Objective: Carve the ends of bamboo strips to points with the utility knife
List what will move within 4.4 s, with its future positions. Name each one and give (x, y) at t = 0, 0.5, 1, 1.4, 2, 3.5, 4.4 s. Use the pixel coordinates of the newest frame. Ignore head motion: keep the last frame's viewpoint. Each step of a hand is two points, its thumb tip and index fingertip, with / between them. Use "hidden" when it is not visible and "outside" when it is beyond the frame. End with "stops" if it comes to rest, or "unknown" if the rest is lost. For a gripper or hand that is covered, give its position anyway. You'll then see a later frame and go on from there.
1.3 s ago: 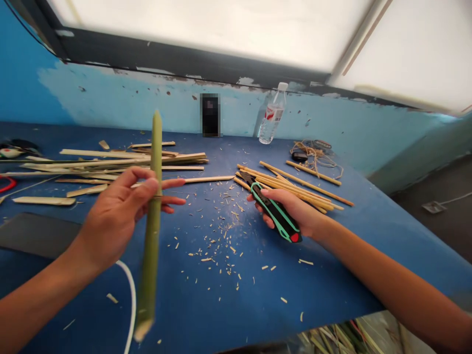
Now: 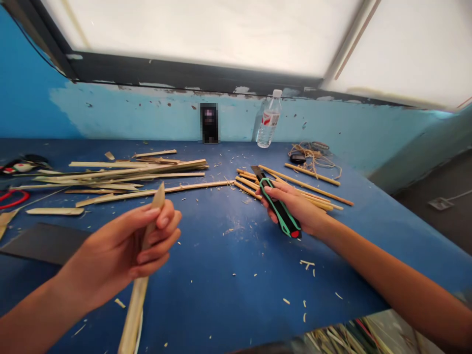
green bamboo strip with pointed ends: (142, 275) (188, 285) (207, 274) (205, 278) (198, 288) hidden (199, 285)
green and black utility knife: (278, 205) (256, 242) (248, 257) (245, 266) (242, 267) (238, 266) (242, 272)
left hand: (164, 211)/(161, 230) (214, 237)/(212, 260) (228, 266)/(221, 285) (225, 271)/(214, 302) (217, 275)/(204, 330) unknown
right hand: (264, 188)/(258, 195) (247, 262)/(237, 227) (241, 275)/(234, 242) (239, 284)/(230, 247) (236, 288)/(233, 246) (236, 282)/(230, 255) (240, 292)/(231, 272)

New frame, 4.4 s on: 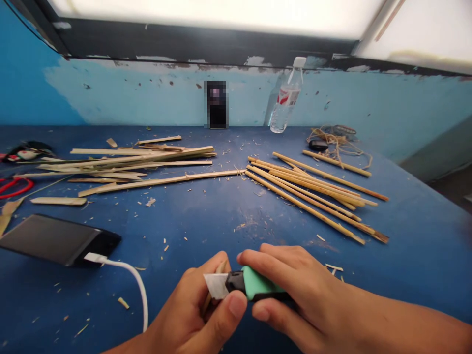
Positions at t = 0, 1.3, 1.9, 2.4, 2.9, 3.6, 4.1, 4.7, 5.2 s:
green bamboo strip with pointed ends: (209, 302) (203, 301) (218, 310) (220, 297) (217, 300) (219, 296) (218, 296) (219, 290) (221, 278)
green and black utility knife: (262, 284) (272, 241) (275, 254) (267, 276) (263, 281) (262, 278) (262, 280) (262, 272) (261, 266)
left hand: (252, 289)/(222, 315) (220, 246)/(222, 283) (226, 267)/(243, 303) (243, 292)/(242, 298) (245, 284)/(236, 309) (251, 280)/(245, 290) (248, 275)/(243, 294) (246, 277)/(244, 300) (250, 263)/(230, 305)
right hand: (262, 317)/(247, 280) (264, 254)/(254, 229) (269, 277)/(256, 248) (268, 300)/(255, 262) (259, 307)/(249, 264) (261, 307)/(248, 265) (259, 302)/(248, 262) (259, 300)/(250, 261) (257, 288)/(250, 257)

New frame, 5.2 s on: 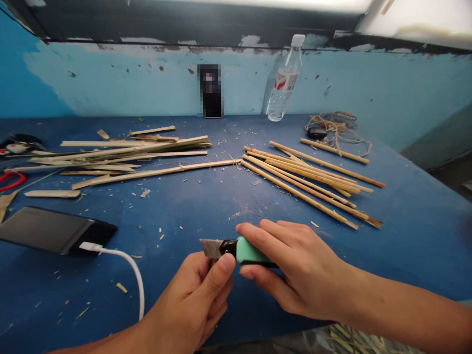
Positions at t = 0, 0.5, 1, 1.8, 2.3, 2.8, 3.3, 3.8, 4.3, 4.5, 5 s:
green bamboo strip with pointed ends: (212, 264) (198, 296) (199, 298) (203, 293) (204, 287) (204, 288) (204, 288) (203, 285) (182, 321) (179, 310) (188, 315)
green and black utility knife: (252, 252) (263, 228) (263, 245) (251, 271) (249, 270) (249, 259) (250, 267) (248, 267) (264, 217) (257, 227) (255, 229)
left hand: (240, 249)/(222, 289) (215, 250)/(215, 273) (214, 238)/(221, 253) (244, 275)/(218, 297) (238, 271)/(220, 293) unknown
right hand: (246, 272)/(242, 244) (255, 243)/(247, 212) (254, 266)/(250, 233) (246, 302)/(237, 259) (241, 296)/(238, 256) (240, 278)/(236, 250) (244, 293)/(237, 254) (239, 292)/(234, 250) (254, 224)/(251, 213) (251, 235)/(247, 218) (249, 238)/(245, 218)

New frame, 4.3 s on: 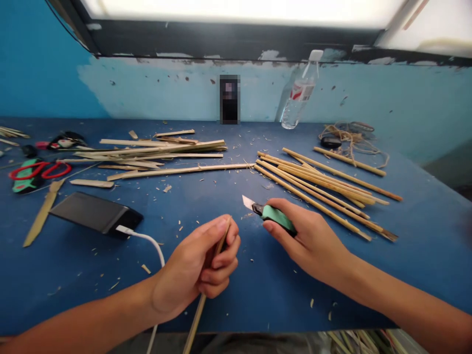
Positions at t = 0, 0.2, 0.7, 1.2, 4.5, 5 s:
green bamboo strip with pointed ends: (204, 295) (201, 286) (211, 289) (215, 285) (277, 112) (310, 101)
green and black utility knife: (275, 217) (267, 227) (265, 229) (266, 231) (278, 234) (278, 234)
left hand: (231, 218)/(229, 246) (225, 211)/(227, 228) (238, 234)/(242, 233) (236, 235)/(239, 224) (254, 189)/(257, 192) (261, 189)/(262, 193)
right hand: (266, 223)/(264, 213) (262, 233)/(259, 218) (260, 236)/(257, 218) (258, 238)/(255, 219) outside/(285, 42) unknown

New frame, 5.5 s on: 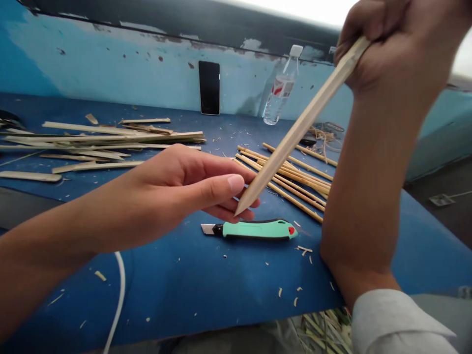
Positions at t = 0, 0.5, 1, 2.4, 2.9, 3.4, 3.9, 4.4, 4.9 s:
green bamboo strip with pointed ends: (313, 110) (310, 101) (315, 92) outside hidden hidden (168, 256) (183, 259) (187, 265)
green and black utility knife: (251, 230) (251, 230) (251, 230) (251, 230) (251, 230) (241, 232) (255, 198) (247, 233) (241, 240)
left hand: (254, 188)/(285, 181) (248, 182)/(278, 176) (244, 195)/(259, 192) (151, 106)/(154, 107) unknown
right hand: outside (357, 17)/(369, 21) outside/(377, 6) unknown

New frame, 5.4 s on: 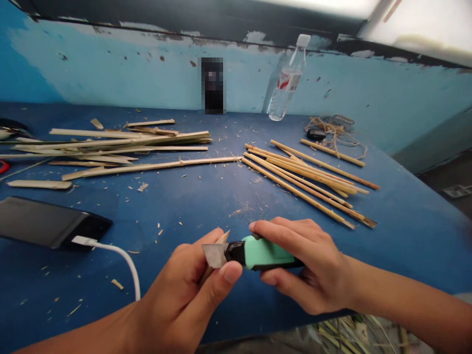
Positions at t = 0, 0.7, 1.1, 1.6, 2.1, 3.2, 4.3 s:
green bamboo strip with pointed ends: (206, 275) (195, 291) (207, 268) (206, 280) (207, 287) (203, 280) (205, 277)
green and black utility knife: (260, 254) (273, 229) (264, 240) (257, 254) (257, 261) stops
left hand: (241, 254)/(231, 294) (222, 232)/(223, 262) (237, 260)/(223, 272) (263, 284)/(237, 291) (249, 270)/(215, 292) (244, 263)/(217, 296) (248, 264)/(222, 294)
right hand: (266, 279)/(252, 235) (271, 248)/(264, 213) (263, 259)/(255, 224) (264, 281)/(249, 237) (266, 290)/(249, 242) (259, 286)/(247, 241) (260, 287)/(251, 248)

